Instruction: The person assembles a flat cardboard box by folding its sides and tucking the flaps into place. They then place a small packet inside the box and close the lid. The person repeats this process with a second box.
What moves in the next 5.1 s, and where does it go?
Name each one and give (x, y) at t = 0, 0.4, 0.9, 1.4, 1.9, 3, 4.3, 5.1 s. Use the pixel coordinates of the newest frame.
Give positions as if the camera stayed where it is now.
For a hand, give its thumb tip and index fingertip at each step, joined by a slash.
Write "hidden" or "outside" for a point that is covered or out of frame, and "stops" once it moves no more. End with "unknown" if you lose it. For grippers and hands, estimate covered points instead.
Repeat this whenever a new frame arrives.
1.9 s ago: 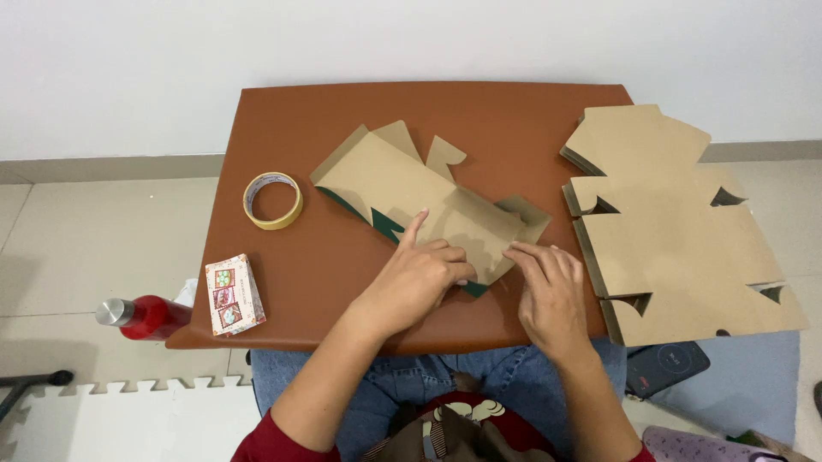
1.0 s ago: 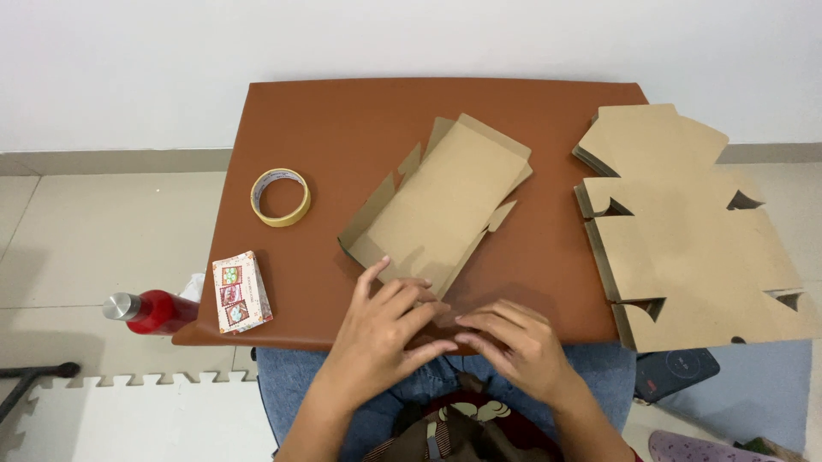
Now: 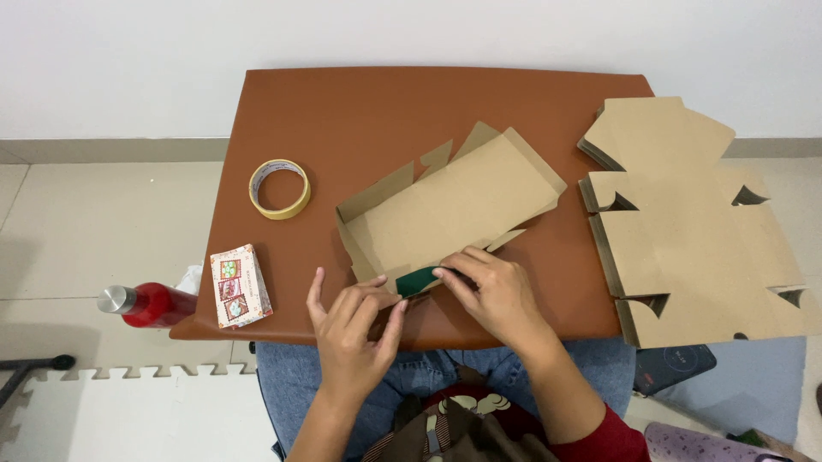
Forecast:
green and brown cardboard box: (446, 212) (453, 222) (457, 220) (458, 218) (465, 206) (475, 256) (462, 228) (455, 232)
left hand: (401, 300)/(398, 309) (384, 291)/(384, 302) (406, 293)/(410, 280) (422, 287)/(424, 279) (423, 286)/(426, 281) (434, 325)/(431, 281) (407, 217)/(379, 187) (420, 301)/(422, 305)
right hand: (438, 272)/(440, 269) (435, 280)/(434, 275) (467, 278)/(441, 262) (521, 268)/(507, 258) (473, 270)/(470, 265) (504, 300)/(488, 273) (452, 361)/(466, 311) (469, 324)/(471, 332)

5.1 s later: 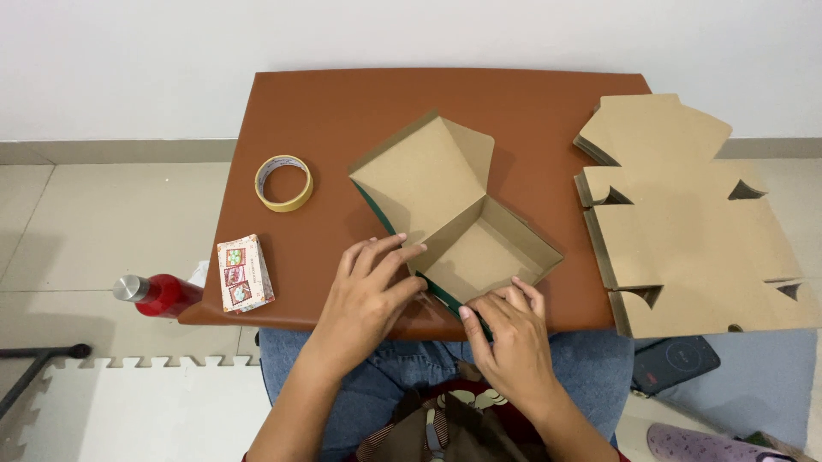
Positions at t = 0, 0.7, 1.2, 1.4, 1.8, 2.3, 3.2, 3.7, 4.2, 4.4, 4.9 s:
green and brown cardboard box: (452, 221) (454, 218) (455, 211) (457, 204) (460, 194) stops
small printed card packet: (240, 272) (240, 272) (240, 272) (240, 272) (240, 272) (240, 272) (239, 270) (230, 279) (375, 304) (445, 249) (451, 239)
left hand: (416, 285)/(418, 288) (444, 284)/(443, 270) (439, 310)/(442, 277) (443, 308)/(438, 294) (414, 281)/(414, 265) (252, 322)/(198, 288) (257, 310)/(203, 283) (250, 314)/(188, 289) (344, 318)/(358, 294) (421, 264)/(431, 260) (425, 226)/(432, 233)
right hand: (464, 308)/(466, 317) (466, 303)/(471, 317) (521, 293)/(516, 262) (549, 291)/(536, 269) (519, 280)/(513, 266) (270, 312)/(249, 291) (265, 289)/(264, 299) (249, 291)/(236, 291) (419, 312)/(402, 303) (479, 257)/(467, 256) (480, 224)/(483, 236)

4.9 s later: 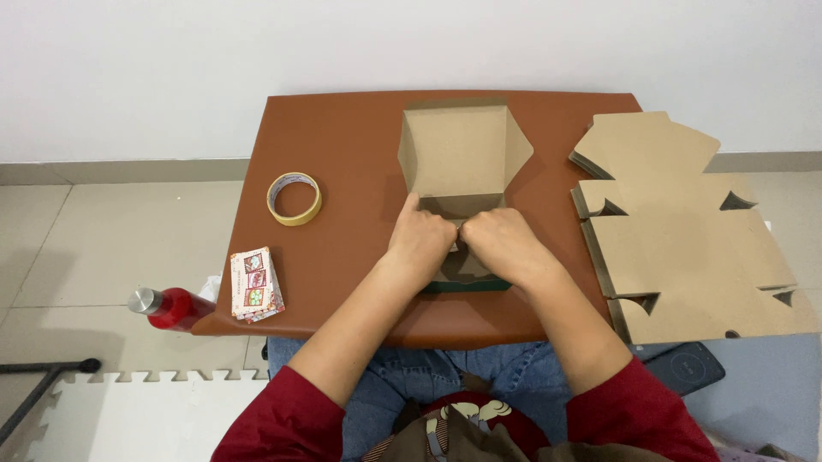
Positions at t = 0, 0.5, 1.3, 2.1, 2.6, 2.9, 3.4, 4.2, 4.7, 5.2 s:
green and brown cardboard box: (460, 200) (460, 200) (470, 235) (464, 241) (462, 239) (462, 239) (458, 239) (456, 240) (456, 245) (457, 247)
left hand: (427, 239)/(434, 246) (451, 234)/(448, 226) (410, 219)/(411, 168) (413, 270)/(417, 220) (398, 264)/(412, 215) (406, 262)/(411, 215) (400, 251)/(406, 210) (401, 272)/(405, 225) (422, 291)/(418, 261) (424, 291)/(423, 275)
right hand: (479, 237)/(482, 248) (470, 214)/(470, 215) (530, 223)/(524, 178) (524, 267)/(511, 231) (522, 261)/(509, 230) (518, 260)/(507, 230) (520, 253)/(505, 225) (512, 265)/(502, 232) (510, 279)/(508, 253) (507, 289)/(502, 274)

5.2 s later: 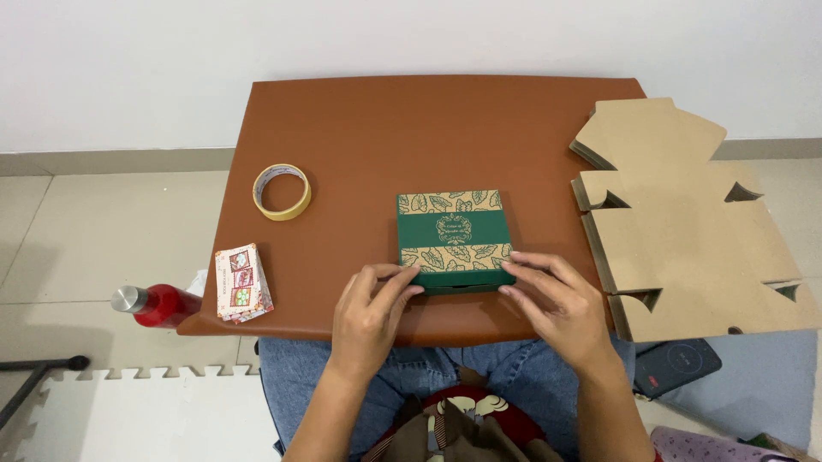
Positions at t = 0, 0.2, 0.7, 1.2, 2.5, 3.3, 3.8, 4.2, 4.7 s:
green and brown cardboard box: (453, 240) (454, 240) (454, 240) (446, 232) (289, 65) stops
left hand: (419, 287)/(418, 270) (415, 285)/(420, 273) (406, 282)/(418, 281) (401, 274)/(413, 272) (243, 85)/(248, 82) (377, 252)/(379, 218) (460, 301)/(459, 254) (646, 348)/(652, 312) (642, 341)/(647, 303)
right hand: (506, 284)/(501, 268) (507, 280)/(500, 271) (506, 275)/(502, 271) (501, 272)/(492, 269) (333, 87)/(320, 84) (432, 246)/(435, 211) (485, 318)/(492, 268) (709, 347)/(691, 308) (729, 341)/(723, 313)

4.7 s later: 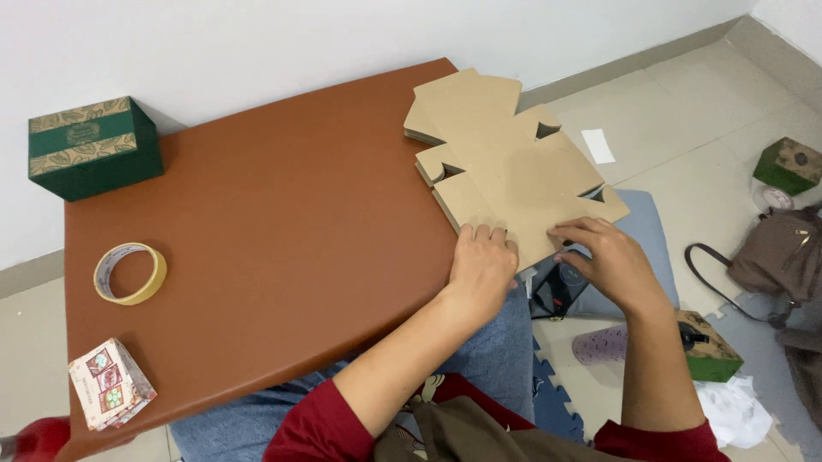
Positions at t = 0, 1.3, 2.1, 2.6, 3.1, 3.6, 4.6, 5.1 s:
green and brown cardboard box: (514, 171) (513, 157) (365, 217) (319, 249) (325, 250) (324, 246) (334, 285) (337, 268)
left hand: (510, 282)/(502, 250) (505, 225)/(511, 227) (293, 313)/(317, 299) (259, 345)/(255, 324) (266, 329)/(269, 314) (257, 328)/(264, 310) (246, 372)/(247, 368) (250, 314)/(225, 296)
right hand: (561, 258)/(551, 237) (567, 233)/(565, 225) (424, 271)/(407, 263) (400, 291)/(396, 287) (389, 293)/(356, 288) (269, 376)/(261, 328) (414, 307)/(405, 298) (396, 284)/(367, 272)

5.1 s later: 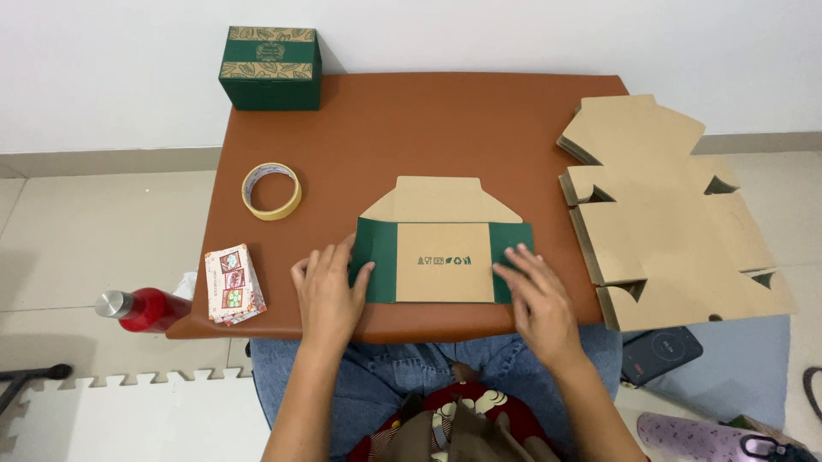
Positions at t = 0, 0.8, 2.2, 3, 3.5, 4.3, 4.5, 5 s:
green and brown cardboard box: (443, 250) (446, 250) (436, 256) (441, 258) (462, 255) (415, 274) (418, 277) (407, 261)
left hand: (371, 266)/(354, 241) (369, 257)/(357, 223) (452, 274)/(439, 231) (453, 280)/(468, 246) (395, 287)/(399, 280) (391, 314)/(372, 261) (391, 314)/(371, 262) (394, 308)/(373, 265)
right hand: (514, 288)/(492, 266) (482, 281)/(437, 256) (470, 248)/(481, 213) (503, 275)/(517, 260) (541, 250)/(558, 224) (421, 262)/(433, 215) (409, 236)/(426, 189) (497, 254)/(502, 246)

